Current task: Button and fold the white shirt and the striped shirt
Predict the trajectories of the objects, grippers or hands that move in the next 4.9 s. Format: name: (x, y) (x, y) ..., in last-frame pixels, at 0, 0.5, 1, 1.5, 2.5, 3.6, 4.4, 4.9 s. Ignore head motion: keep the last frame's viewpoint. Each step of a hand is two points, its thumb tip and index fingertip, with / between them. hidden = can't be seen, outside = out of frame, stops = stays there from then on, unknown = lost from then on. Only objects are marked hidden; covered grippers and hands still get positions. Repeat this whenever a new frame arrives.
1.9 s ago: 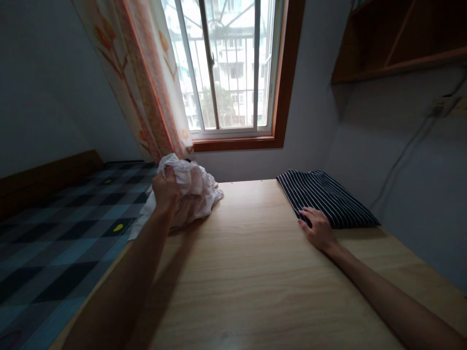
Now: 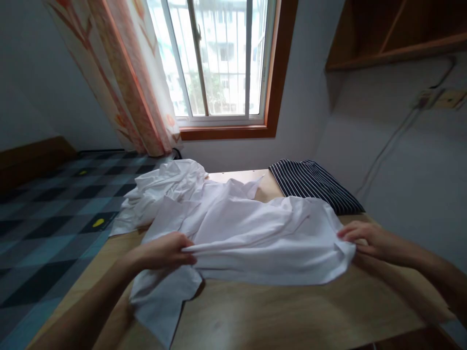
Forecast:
white button-up shirt: (244, 236) (248, 241) (253, 210) (256, 237) (265, 213) (272, 214) (257, 171) (252, 208)
left hand: (197, 261)/(183, 269) (230, 200)/(226, 194) (189, 196)/(193, 193) (223, 221)/(220, 205) (190, 189)/(187, 192) (213, 171)/(210, 187) (198, 147)/(199, 161) (227, 246)/(216, 238)
right hand: (346, 245)/(340, 246) (271, 207)/(267, 196) (309, 173)/(309, 177) (300, 230)/(293, 209) (340, 186)/(339, 181) (305, 261)/(295, 248) (316, 150)/(321, 147) (279, 198)/(279, 195)

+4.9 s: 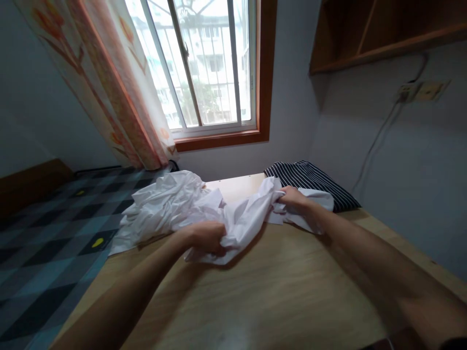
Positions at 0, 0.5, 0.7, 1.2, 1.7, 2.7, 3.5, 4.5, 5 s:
white button-up shirt: (250, 214) (256, 203) (253, 257) (266, 256) (263, 256) (275, 276) (248, 247) (282, 240) (274, 251)
left hand: (227, 255)/(215, 248) (311, 268)/(313, 255) outside (236, 218)/(227, 207) (189, 217)/(192, 214) (158, 254)/(147, 263) (172, 224)/(158, 224) (272, 261)/(266, 253) (262, 322)/(252, 295)
right hand: (276, 201)/(276, 198) (221, 159)/(211, 144) (248, 202)/(238, 193) (316, 213)/(318, 208) (357, 174)/(347, 171) (361, 190)/(364, 186) (297, 229)/(291, 214) (292, 239)/(287, 226) (250, 209)/(250, 200)

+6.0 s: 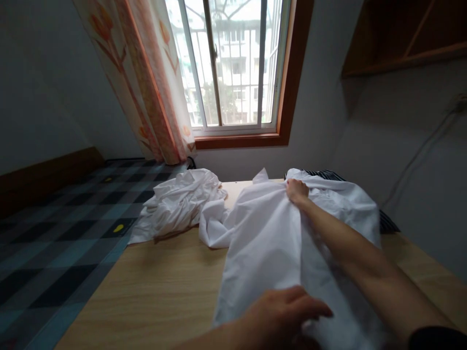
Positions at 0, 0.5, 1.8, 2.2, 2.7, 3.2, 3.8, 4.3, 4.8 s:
white button-up shirt: (296, 253) (301, 266) (300, 271) (302, 255) (294, 246) (284, 244) (284, 252) (280, 260) (280, 261)
left hand: (306, 329)/(331, 329) (214, 223)/(215, 224) (148, 193)/(139, 190) (245, 207)/(241, 196) (245, 187)/(242, 188) (250, 190)/(244, 183) (264, 217)/(262, 204) (283, 194)/(285, 197) (253, 184)/(270, 182)
right hand: (287, 183)/(286, 184) (260, 236)/(258, 216) (266, 255)/(258, 232) outside/(258, 317) (254, 342)/(248, 337) (247, 341)/(237, 325) (351, 205)/(348, 206) (303, 245)/(290, 227) (321, 231)/(318, 229)

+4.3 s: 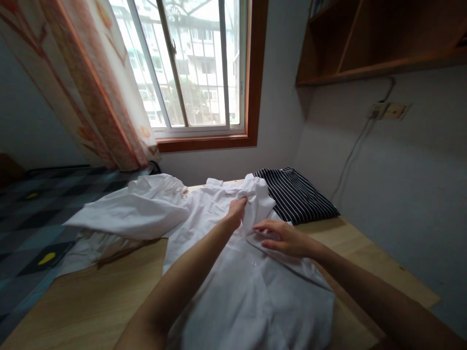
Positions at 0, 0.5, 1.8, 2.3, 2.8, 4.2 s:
white button-up shirt: (244, 262) (244, 263) (244, 263) (253, 260) (243, 262) (249, 250)
left hand: (248, 195)/(250, 198) (218, 188)/(235, 185) (227, 192)/(231, 189) (242, 181)/(268, 177) (234, 194)/(232, 189) (230, 176)/(228, 170)
right hand: (262, 244)/(251, 228) (277, 228)/(277, 225) (285, 222)/(289, 212) (370, 175)/(356, 177) outside/(260, 305) unknown

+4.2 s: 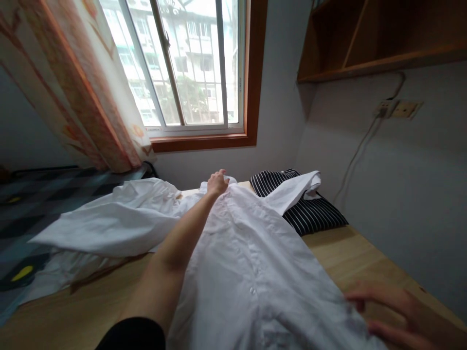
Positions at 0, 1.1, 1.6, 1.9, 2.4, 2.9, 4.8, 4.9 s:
white button-up shirt: (248, 262) (232, 255) (235, 252) (232, 256) stops
left hand: (228, 180)/(225, 174) (204, 197)/(208, 189) (202, 192)/(208, 184) (194, 200)/(199, 201) (203, 192)/(200, 190) (204, 192)/(200, 188) (199, 193)/(197, 197) (199, 195)/(197, 198)

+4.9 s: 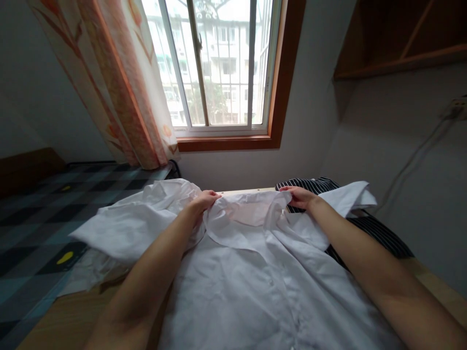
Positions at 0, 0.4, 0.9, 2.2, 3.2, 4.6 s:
left hand: (225, 198)/(222, 200) (217, 213)/(219, 204) (214, 195)/(217, 199) (234, 210)/(232, 200) (234, 230)/(234, 223) (234, 202)/(230, 201)
right hand: (281, 194)/(279, 191) (288, 201)/(281, 198) (285, 202)/(280, 202) (266, 201)/(264, 194) (268, 212)/(269, 208) (256, 193)/(261, 194)

